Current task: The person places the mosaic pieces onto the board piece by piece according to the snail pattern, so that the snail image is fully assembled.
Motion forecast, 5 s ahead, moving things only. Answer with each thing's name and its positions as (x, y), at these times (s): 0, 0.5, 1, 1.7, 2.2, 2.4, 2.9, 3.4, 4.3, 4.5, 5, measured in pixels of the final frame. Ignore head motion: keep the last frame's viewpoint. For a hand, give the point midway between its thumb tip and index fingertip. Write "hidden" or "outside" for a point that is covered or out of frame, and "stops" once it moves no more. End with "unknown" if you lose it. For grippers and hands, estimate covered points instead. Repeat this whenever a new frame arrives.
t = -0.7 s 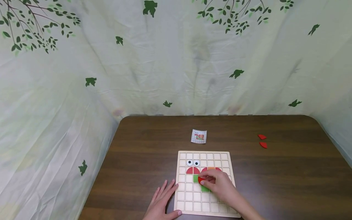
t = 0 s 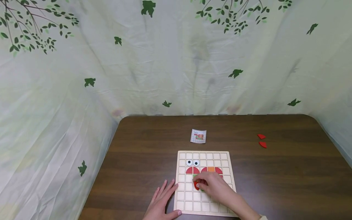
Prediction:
red quarter-circle mosaic piece: (262, 136) (262, 136) (262, 136) (262, 136) (262, 136) (262, 136) (262, 136) (261, 136) (261, 136) (261, 137) (252, 142)
right hand: (190, 184) (190, 186) (192, 186) (216, 171) (248, 152) (255, 144) (255, 135) (255, 134) (252, 138) (253, 138) (245, 143)

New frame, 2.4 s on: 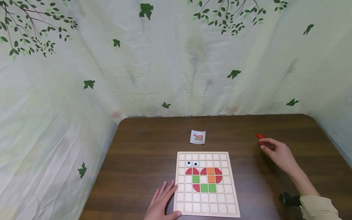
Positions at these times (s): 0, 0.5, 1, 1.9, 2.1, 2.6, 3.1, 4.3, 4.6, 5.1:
red quarter-circle mosaic piece: (260, 136) (260, 136) (260, 136) (260, 136) (260, 137) (251, 142) (239, 152) (209, 170) (204, 174) (203, 178)
right hand: (254, 144) (254, 135) (254, 134) (251, 138) (252, 138) (245, 144) (233, 149) (204, 171) (198, 175) (197, 178)

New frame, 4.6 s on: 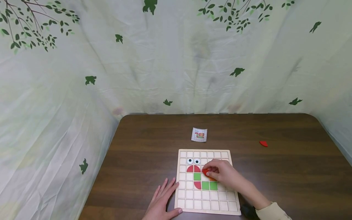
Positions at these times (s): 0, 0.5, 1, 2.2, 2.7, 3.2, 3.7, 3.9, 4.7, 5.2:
red quarter-circle mosaic piece: (263, 144) (263, 144) (263, 144) hidden (264, 143) (265, 144) (261, 146) (261, 148) (252, 160) (235, 170)
right hand: (199, 173) (199, 176) (200, 176) (247, 148) (257, 142) (256, 145) (256, 148) (255, 149) (242, 161) (229, 170)

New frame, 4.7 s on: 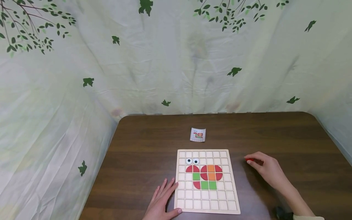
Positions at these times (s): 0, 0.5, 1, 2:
red quarter-circle mosaic piece: (250, 159) (233, 169) (222, 178) (220, 185)
right hand: (240, 160) (228, 170) (215, 180) (213, 185)

